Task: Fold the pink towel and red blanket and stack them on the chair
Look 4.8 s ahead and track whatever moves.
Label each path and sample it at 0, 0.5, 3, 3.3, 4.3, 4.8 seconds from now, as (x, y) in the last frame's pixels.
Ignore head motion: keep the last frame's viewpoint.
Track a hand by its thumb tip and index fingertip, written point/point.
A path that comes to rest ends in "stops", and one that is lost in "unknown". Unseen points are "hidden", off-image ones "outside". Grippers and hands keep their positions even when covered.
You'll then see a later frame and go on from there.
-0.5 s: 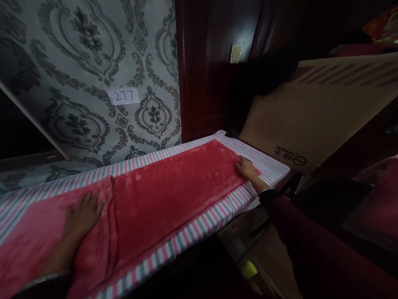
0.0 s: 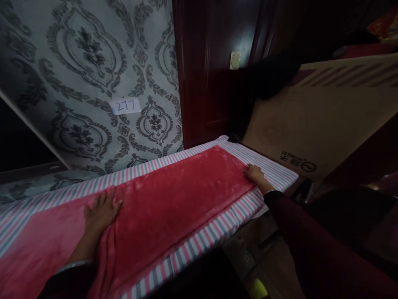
pinkish-red plush blanket: (149, 212) (139, 224) (145, 222) (144, 223) (139, 233) (132, 228)
right hand: (244, 171)/(246, 169) (209, 168)/(207, 164) (176, 242)/(156, 235) (170, 260)/(152, 249) (180, 222)/(176, 206) (174, 248)/(168, 237)

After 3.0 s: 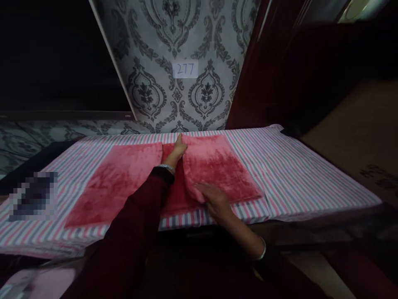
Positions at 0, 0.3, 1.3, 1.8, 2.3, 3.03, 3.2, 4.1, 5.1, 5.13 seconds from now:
pinkish-red plush blanket: (180, 176) (178, 177) (174, 183) (171, 177) stops
right hand: (205, 200)/(190, 188) (197, 210)/(185, 196) (209, 187)/(208, 174) (204, 203)/(200, 194) (217, 197)/(211, 189) (228, 190)/(224, 180) (234, 187)/(228, 182) (251, 190)/(247, 189) (209, 199)/(203, 192) (208, 199)/(203, 192)

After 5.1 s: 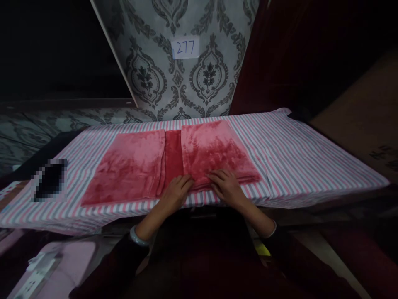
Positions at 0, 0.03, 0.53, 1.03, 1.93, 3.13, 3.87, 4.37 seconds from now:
left hand: (185, 187)/(195, 181) (186, 188)/(195, 182) (180, 156)/(181, 149) (183, 132)/(181, 125) (199, 149)/(198, 140) (202, 175)/(201, 165) (197, 136)/(188, 130) (204, 159)/(200, 145)
right hand: (211, 181)/(205, 175) (210, 181)/(205, 175) (204, 185)/(190, 179) (202, 185)/(190, 179) (201, 184)/(192, 179) (219, 145)/(220, 137) (214, 131)/(216, 127) (231, 140)/(233, 135)

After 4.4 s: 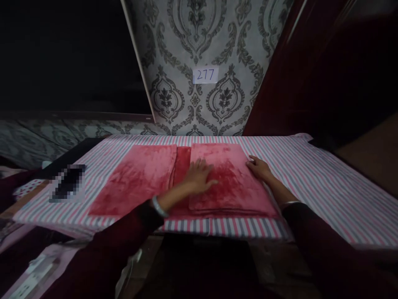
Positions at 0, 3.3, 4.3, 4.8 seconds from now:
pinkish-red plush blanket: (183, 177) (187, 176) (147, 187) (148, 182)
left hand: (215, 180)/(212, 165) (201, 206)/(202, 185) (97, 177)/(106, 174) unknown
right hand: (245, 162)/(247, 156) (251, 174)/(246, 173) (143, 166)/(147, 157) (180, 184)/(184, 181)

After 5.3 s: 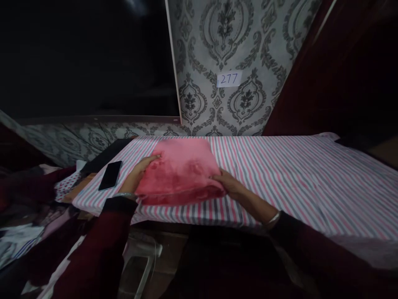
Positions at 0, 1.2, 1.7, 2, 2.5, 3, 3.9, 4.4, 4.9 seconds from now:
pinkish-red plush blanket: (182, 170) (230, 164) (221, 170) (220, 169) stops
left hand: (158, 157)/(157, 155) (189, 158)/(183, 151) (187, 175)/(183, 173) (187, 178)/(182, 172) (204, 146)/(200, 139) (201, 151)/(195, 146) (226, 182)/(224, 168) (210, 187)/(207, 173) (219, 196)/(219, 179)
right hand: (209, 177)/(207, 171) (265, 143)/(265, 133) (256, 168)/(252, 161) (257, 172)/(255, 165) (231, 141)/(232, 138) (230, 149)/(232, 146) (234, 176)/(232, 163) (245, 182)/(242, 170) (229, 192)/(224, 177)

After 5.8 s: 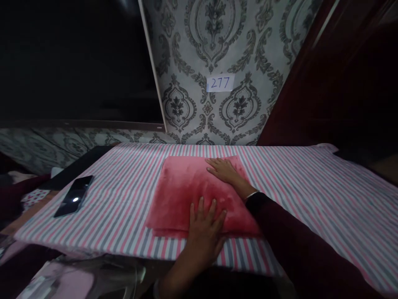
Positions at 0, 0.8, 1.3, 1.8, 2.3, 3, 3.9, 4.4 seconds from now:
left hand: (223, 234)/(226, 210) (183, 229)/(186, 208) (181, 222)/(183, 204) (184, 218)/(184, 200) (209, 232)/(209, 207) (180, 171)/(177, 162) (187, 166)/(180, 158) (210, 194)/(210, 178)
right hand: (207, 169)/(206, 161) (167, 171)/(167, 164) (183, 163)/(184, 152) (228, 169)/(229, 160) (229, 209)/(225, 192) (225, 167)/(223, 159) (223, 169)/(223, 161) (214, 198)/(211, 183)

